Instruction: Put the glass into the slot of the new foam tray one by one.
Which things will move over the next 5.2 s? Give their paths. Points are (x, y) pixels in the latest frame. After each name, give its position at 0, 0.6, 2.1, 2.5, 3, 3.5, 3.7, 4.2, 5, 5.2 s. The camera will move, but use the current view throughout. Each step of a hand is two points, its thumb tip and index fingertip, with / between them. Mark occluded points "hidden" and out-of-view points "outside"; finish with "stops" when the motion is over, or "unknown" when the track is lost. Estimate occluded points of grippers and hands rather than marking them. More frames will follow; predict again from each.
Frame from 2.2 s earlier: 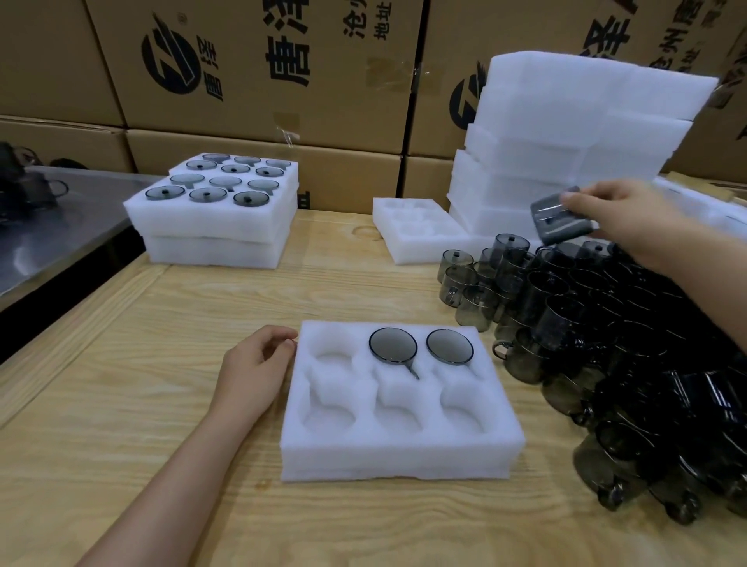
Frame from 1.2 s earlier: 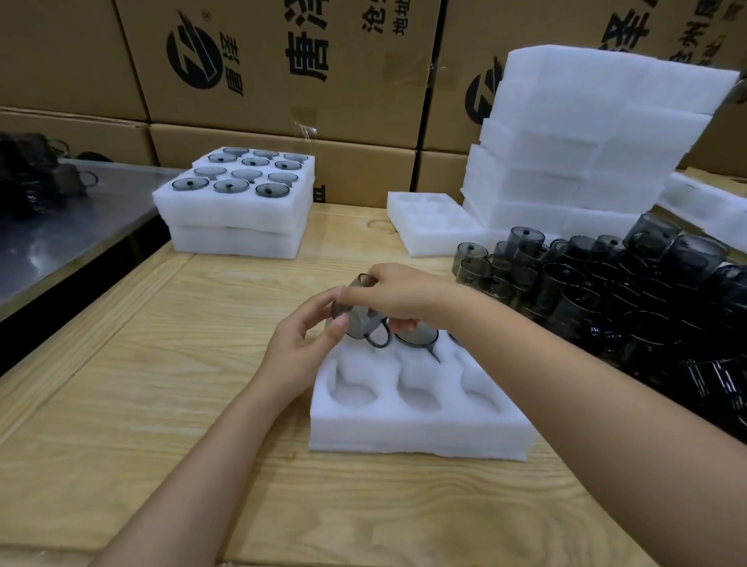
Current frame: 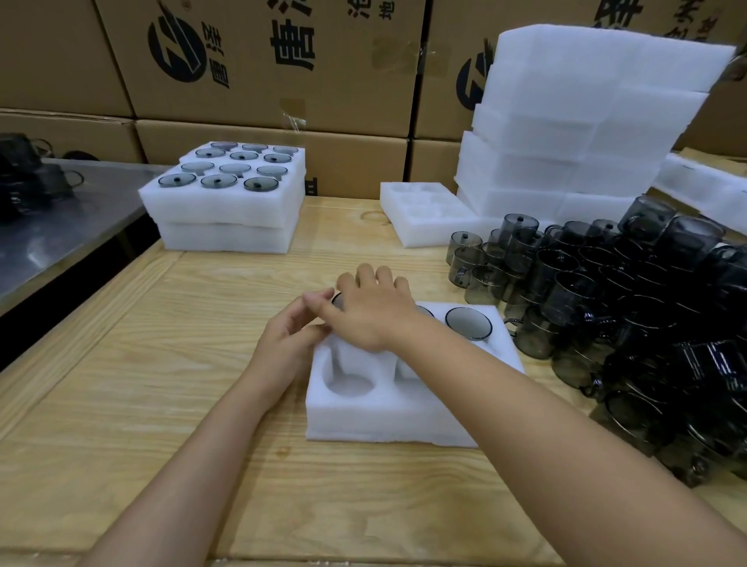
white foam tray: (403, 380) (414, 380) (414, 380) (414, 380) (414, 380) (423, 383) (422, 382) (412, 374) stops
smoky glass cup: (344, 306) (360, 324) (351, 316) stops
smoky glass cup: hidden hidden (501, 326) (493, 327) (524, 368) (502, 362) (490, 363) (490, 367) (491, 376) (491, 378)
left hand: (324, 326)/(337, 290) (345, 298)/(345, 302) (345, 312)/(346, 278) (494, 356)/(489, 297) (442, 312)/(452, 304) (435, 348)/(443, 332) (436, 347)/(445, 331) (522, 366)/(522, 318) (462, 423)/(471, 357) (459, 401)/(456, 347)
right hand: (308, 295)/(341, 289) (370, 319)/(365, 303) (483, 315)/(500, 329) (496, 295)/(482, 299) (500, 333)/(498, 327) (458, 349)/(486, 340) (451, 362)/(491, 354) (453, 352)/(454, 299) (449, 344)/(441, 308) (568, 300)/(582, 277)

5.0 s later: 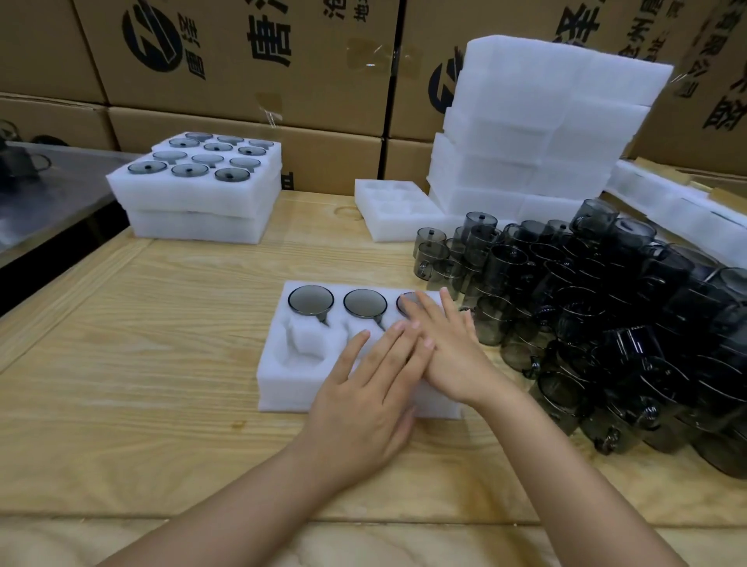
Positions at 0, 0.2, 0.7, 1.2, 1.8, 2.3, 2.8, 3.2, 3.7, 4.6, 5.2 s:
smoky glass cup: hidden hidden hidden (372, 311) (350, 338) (356, 354) (358, 350) (359, 346) stops
smoky glass cup: hidden hidden hidden hidden hidden hidden hidden hidden (621, 352) (624, 346) (621, 328)
left hand: (408, 398)/(418, 338) (403, 376)/(404, 327) (229, 289)/(243, 287) (289, 299)/(288, 276) (288, 308)/(291, 281) (289, 308)/(293, 284) (381, 329)/(408, 311) (374, 338)/(376, 306) (342, 316)/(346, 310) (342, 318)/(349, 319) (341, 317)/(347, 318)
right hand: (402, 327)/(397, 295) (509, 288)/(524, 268) (571, 328)/(573, 321) (372, 300)/(404, 287) (331, 328)/(354, 314) (290, 299)/(308, 274) (321, 340)/(324, 281) (360, 316)/(357, 290) (597, 371)/(638, 340) (611, 347)/(632, 335) (606, 310)/(615, 314)

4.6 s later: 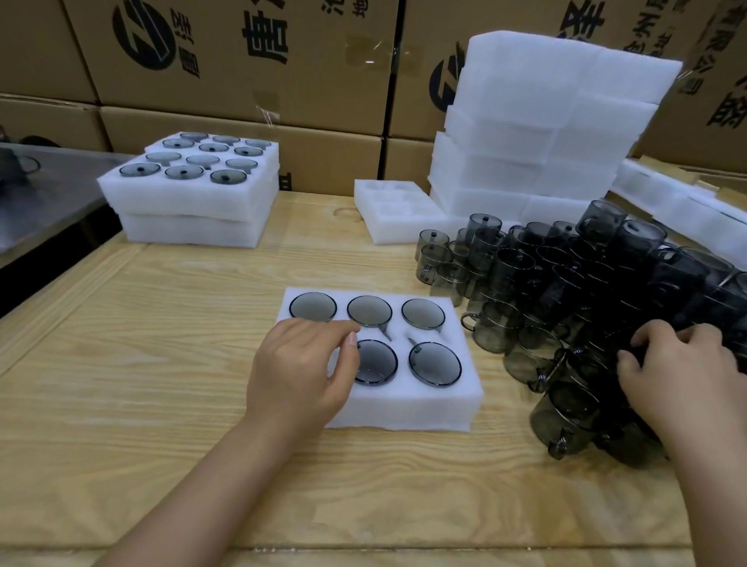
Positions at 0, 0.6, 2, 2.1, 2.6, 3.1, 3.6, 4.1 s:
white foam tray: (373, 362) (376, 362) (370, 367) (373, 365) (377, 362) (371, 361) (368, 362) (356, 352)
smoky glass cup: (640, 357) (639, 340) (320, 348) (320, 350) (312, 345) (203, 297) (87, 246) (87, 246)
left hand: (345, 331)/(351, 330) (343, 330)/(350, 329) (286, 300)/(308, 299) (289, 309)/(308, 292) (285, 302)/(307, 299) (308, 307)/(338, 290) (306, 313)/(298, 274) (412, 414)/(395, 362)
right hand: (624, 356)/(646, 344) (621, 320)/(631, 324) (291, 354)/(300, 298) (293, 354)/(295, 302) (263, 367)/(302, 353) (274, 352)/(278, 282) (440, 310)/(446, 293) (433, 330)/(440, 301)

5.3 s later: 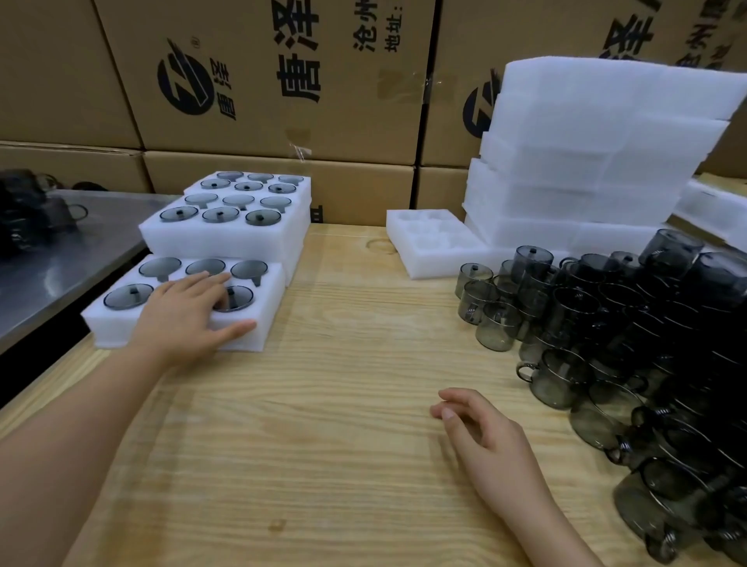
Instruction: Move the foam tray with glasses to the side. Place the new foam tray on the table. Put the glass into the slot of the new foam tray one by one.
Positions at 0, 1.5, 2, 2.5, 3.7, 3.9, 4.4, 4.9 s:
white foam tray: (437, 241) (386, 241) (376, 358) (394, 450) (406, 422) stops
smoky glass cup: (558, 379) (558, 379) (558, 379) (558, 379) (544, 378) (539, 376) (466, 349) (462, 356)
left hand: (250, 322)/(220, 316) (339, 367)/(334, 325) (250, 330)/(223, 299) (316, 365)/(302, 326) (326, 379)/(326, 335) stops
right hand: (440, 413)/(433, 400) (378, 268)/(390, 260) (430, 387)/(445, 396) (496, 444)/(503, 456) (549, 376)/(549, 386) (537, 360)/(543, 366) (458, 347)/(487, 359) (438, 341)/(452, 309)

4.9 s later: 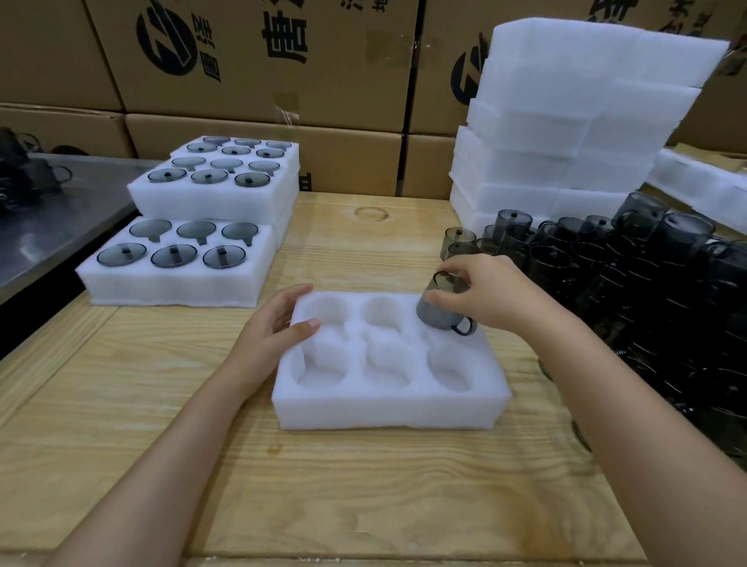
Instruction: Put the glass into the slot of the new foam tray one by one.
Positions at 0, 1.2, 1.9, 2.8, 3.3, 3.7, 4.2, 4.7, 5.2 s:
smoky glass cup: hidden (544, 271) (536, 268) (384, 303) (377, 304) (372, 304) (384, 314) stops
smoky glass cup: hidden (517, 302) (517, 302) (517, 302) (517, 302) (517, 302) (509, 303) (492, 306) (361, 276)
right hand: (421, 290)/(435, 264) (393, 290)/(403, 276) (525, 267)/(537, 263) (358, 282)/(368, 282) (335, 310)/(347, 283) (338, 294)/(347, 284) (515, 304)/(517, 305) (491, 298)/(497, 306) (343, 240)/(356, 271)

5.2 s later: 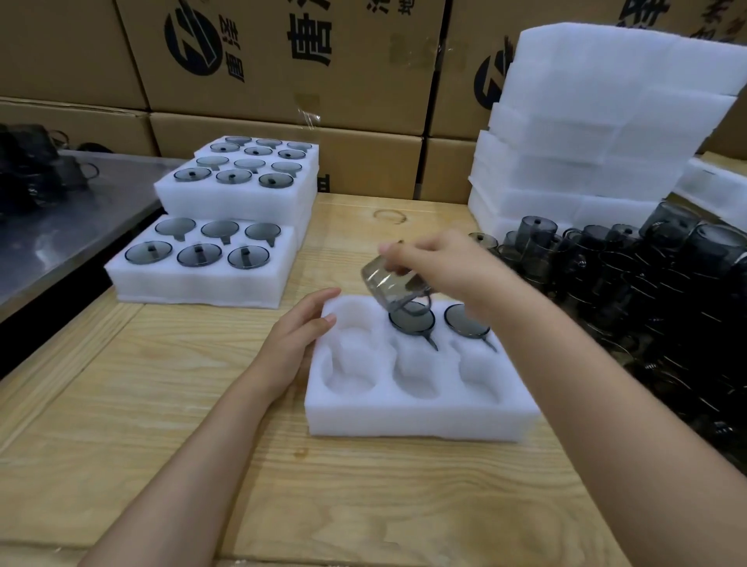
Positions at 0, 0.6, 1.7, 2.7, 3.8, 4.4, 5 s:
smoky glass cup: (393, 282) (353, 304) (357, 316) stops
smoky glass cup: (502, 291) (502, 291) (502, 291) (516, 310) (490, 360) (488, 373) (483, 385)
left hand: (335, 323)/(343, 295) (336, 313)/(347, 292) (332, 331)/(344, 294) (331, 332)/(345, 295) (331, 333)/(345, 296) (343, 321)/(351, 285) (522, 435)/(476, 320)
right hand: (375, 244)/(386, 276) (335, 290)/(375, 300) (394, 264)/(396, 253) (498, 304)/(531, 316) (463, 364)/(475, 317) (467, 377)/(476, 322) (476, 322)/(480, 294)

